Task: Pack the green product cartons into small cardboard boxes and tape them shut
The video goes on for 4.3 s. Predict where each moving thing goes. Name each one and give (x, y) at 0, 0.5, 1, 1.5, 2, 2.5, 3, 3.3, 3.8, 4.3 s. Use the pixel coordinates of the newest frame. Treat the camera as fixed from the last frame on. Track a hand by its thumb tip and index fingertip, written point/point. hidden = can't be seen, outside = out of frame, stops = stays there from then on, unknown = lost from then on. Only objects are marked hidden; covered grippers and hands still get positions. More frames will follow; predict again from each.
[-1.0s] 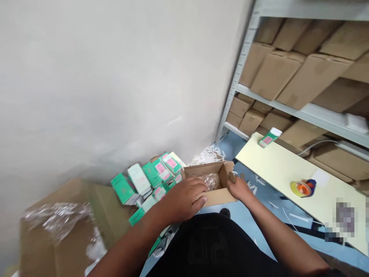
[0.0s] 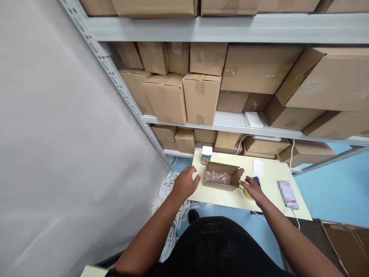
small brown cardboard box: (221, 176) (221, 176) (221, 176) (221, 176) (219, 179) (222, 184) (226, 190) (207, 222) outside outside
crumpled clear plastic wrap: (217, 178) (217, 178) (217, 178) (217, 178) (217, 178) (217, 178) (218, 181) (198, 208) outside outside
green and white product carton: (206, 155) (211, 155) (217, 155) (221, 173) (219, 178) (220, 184) (227, 193) (208, 227) outside outside
left hand: (198, 175)/(197, 172) (211, 151)/(205, 146) (206, 147)/(200, 146) (210, 169)/(209, 168) (205, 177)/(204, 168) unknown
right hand: (242, 180)/(245, 177) (251, 181)/(253, 179) (241, 158)/(237, 159) (234, 172)/(237, 175) (237, 180)/(240, 180) unknown

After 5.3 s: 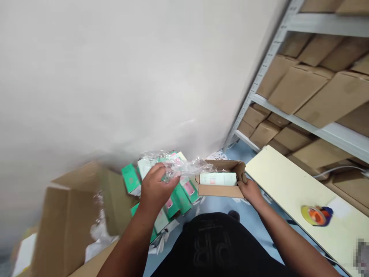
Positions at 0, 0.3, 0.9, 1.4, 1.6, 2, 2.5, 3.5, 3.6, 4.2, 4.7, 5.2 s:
small brown cardboard box: (220, 180) (254, 172) (281, 166) (284, 158) (284, 158) (284, 158) (284, 158) (281, 163) (281, 162) stops
green and white product carton: (218, 179) (255, 174) hidden hidden hidden hidden hidden (273, 168) (273, 168) (273, 168) (273, 168) hidden
crumpled clear plastic wrap: (176, 165) (243, 158) (292, 162) (282, 161) (286, 159) (281, 160) (279, 162) (277, 162) (277, 162) (277, 162) (277, 162) hidden
left hand: (176, 173)/(173, 173) (246, 162)/(240, 165) (286, 155)/(284, 153) (280, 160)/(273, 161) (281, 160)/(277, 159) (276, 159)/(272, 160) (278, 164)/(279, 163) (269, 155)/(270, 151) (270, 156)/(272, 150) (271, 156)/(273, 154) (271, 153)/(277, 145) (274, 151)/(274, 152)
right hand: (240, 181)/(239, 185) (274, 180)/(272, 182) (297, 172)/(294, 176) (286, 165)/(288, 162) (289, 167)/(294, 160) (282, 166)/(282, 162) (279, 166)/(278, 165) (295, 176)/(297, 173) (293, 174)/(295, 171) (294, 172)/(297, 168) (293, 181)/(292, 171) (293, 170)/(299, 171)

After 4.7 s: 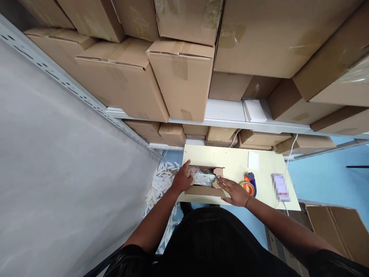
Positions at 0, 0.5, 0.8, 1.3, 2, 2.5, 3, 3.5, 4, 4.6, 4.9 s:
small brown cardboard box: (205, 181) (206, 178) (205, 177) (207, 176) (216, 180) (208, 183) (209, 181) (209, 181) (209, 181) (211, 177) (217, 177)
orange and blue tape dispenser: (248, 185) (248, 185) (248, 185) (247, 180) (250, 176) (214, 177) (216, 178) (215, 182) (213, 178) (215, 177) (256, 181)
left hand: (191, 176)/(190, 161) (191, 175)/(192, 173) (191, 174)/(190, 168) (195, 174)/(190, 164) (209, 181)/(212, 183) (206, 173)/(208, 176) (201, 172)/(201, 177) (190, 175)/(191, 181) (196, 176)/(195, 173) (210, 188)/(205, 169) (210, 187)/(205, 169)
right hand: (223, 194)/(217, 183) (217, 179)/(222, 173) (220, 173)/(221, 171) (238, 181)/(241, 176) (255, 181)/(257, 169) (221, 183)/(219, 171) (222, 184)/(221, 174) (222, 189)/(219, 177) (219, 185)/(219, 175) (224, 183)/(221, 173) (264, 188)/(259, 177)

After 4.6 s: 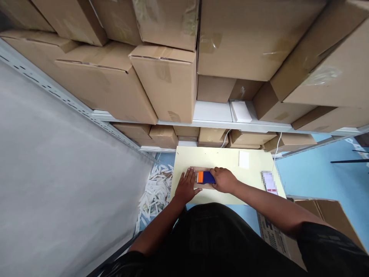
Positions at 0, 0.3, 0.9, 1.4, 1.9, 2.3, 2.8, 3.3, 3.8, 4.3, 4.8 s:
small brown cardboard box: (202, 178) (208, 177) (207, 177) (207, 178) (206, 178) (206, 179) (206, 179) (206, 179) (206, 171) (211, 166) (211, 166)
orange and blue tape dispenser: (206, 178) (246, 179) (234, 179) (243, 189) (234, 182) (235, 182) (234, 181) (237, 182) (240, 181) (238, 178) (246, 182)
left hand: (201, 188)/(196, 170) (201, 188)/(196, 170) (201, 188)/(195, 170) (199, 187)/(196, 171) (196, 183)/(187, 169) (192, 183)/(188, 173) (186, 188)/(184, 180) (194, 189)/(189, 174) (195, 170)/(193, 174) (211, 176)/(210, 180) (240, 173)/(238, 178)
right hand: (214, 183)/(212, 173) (252, 185)/(248, 175) (235, 184)/(233, 178) (242, 188)/(243, 186) (235, 182)/(236, 184) (238, 186)/(243, 180) (237, 183)/(237, 185) (234, 187)/(236, 177) (218, 169)/(220, 171) (239, 180)/(240, 180) (245, 189)/(248, 178)

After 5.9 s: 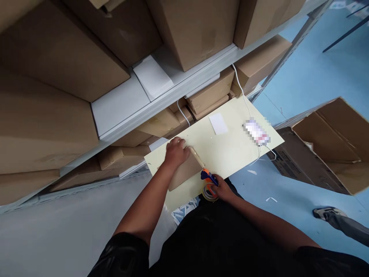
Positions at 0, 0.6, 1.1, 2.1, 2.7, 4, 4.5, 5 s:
small brown cardboard box: (184, 168) (179, 181) (180, 170) (176, 168) (178, 163) (173, 167) stops
orange and blue tape dispenser: (209, 185) (194, 164) (201, 162) (205, 166) (201, 169) (213, 187) (201, 164) (211, 172)
left hand: (189, 147)/(186, 142) (197, 198)/(189, 176) (195, 185)/(183, 167) (186, 182)/(176, 163) (192, 184)/(177, 167) (188, 175)/(173, 161) (186, 185)/(179, 168) unknown
right hand: (212, 186)/(210, 177) (196, 161)/(193, 157) (205, 164)/(202, 153) (206, 163)/(202, 155) (205, 170)/(202, 163) (215, 182)/(212, 171) (205, 167)/(203, 157) unknown

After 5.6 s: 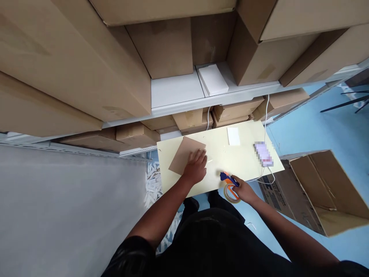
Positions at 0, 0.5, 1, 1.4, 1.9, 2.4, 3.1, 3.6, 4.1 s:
small brown cardboard box: (187, 157) (185, 154) (185, 154) (185, 156) (188, 158) (188, 159) (191, 170) stops
orange and blue tape dispenser: (230, 187) (232, 185) (234, 183) (234, 181) (233, 175) (225, 170) (211, 121) (189, 94) (188, 92)
left hand: (205, 168)/(206, 158) (204, 163)/(207, 164) (201, 166)/(202, 168) (205, 165)/(209, 161) (197, 193)/(200, 191) (196, 177)/(188, 162) (180, 189)/(187, 173) (178, 189)/(187, 173) (181, 186)/(174, 174)
right hand: (234, 188)/(230, 175) (240, 186)/(236, 174) (243, 185)/(239, 172) (245, 182)/(240, 170) (244, 177)/(239, 166) (232, 172)/(230, 163) (214, 126)/(212, 123) (182, 85)/(187, 85) (213, 169)/(212, 162)

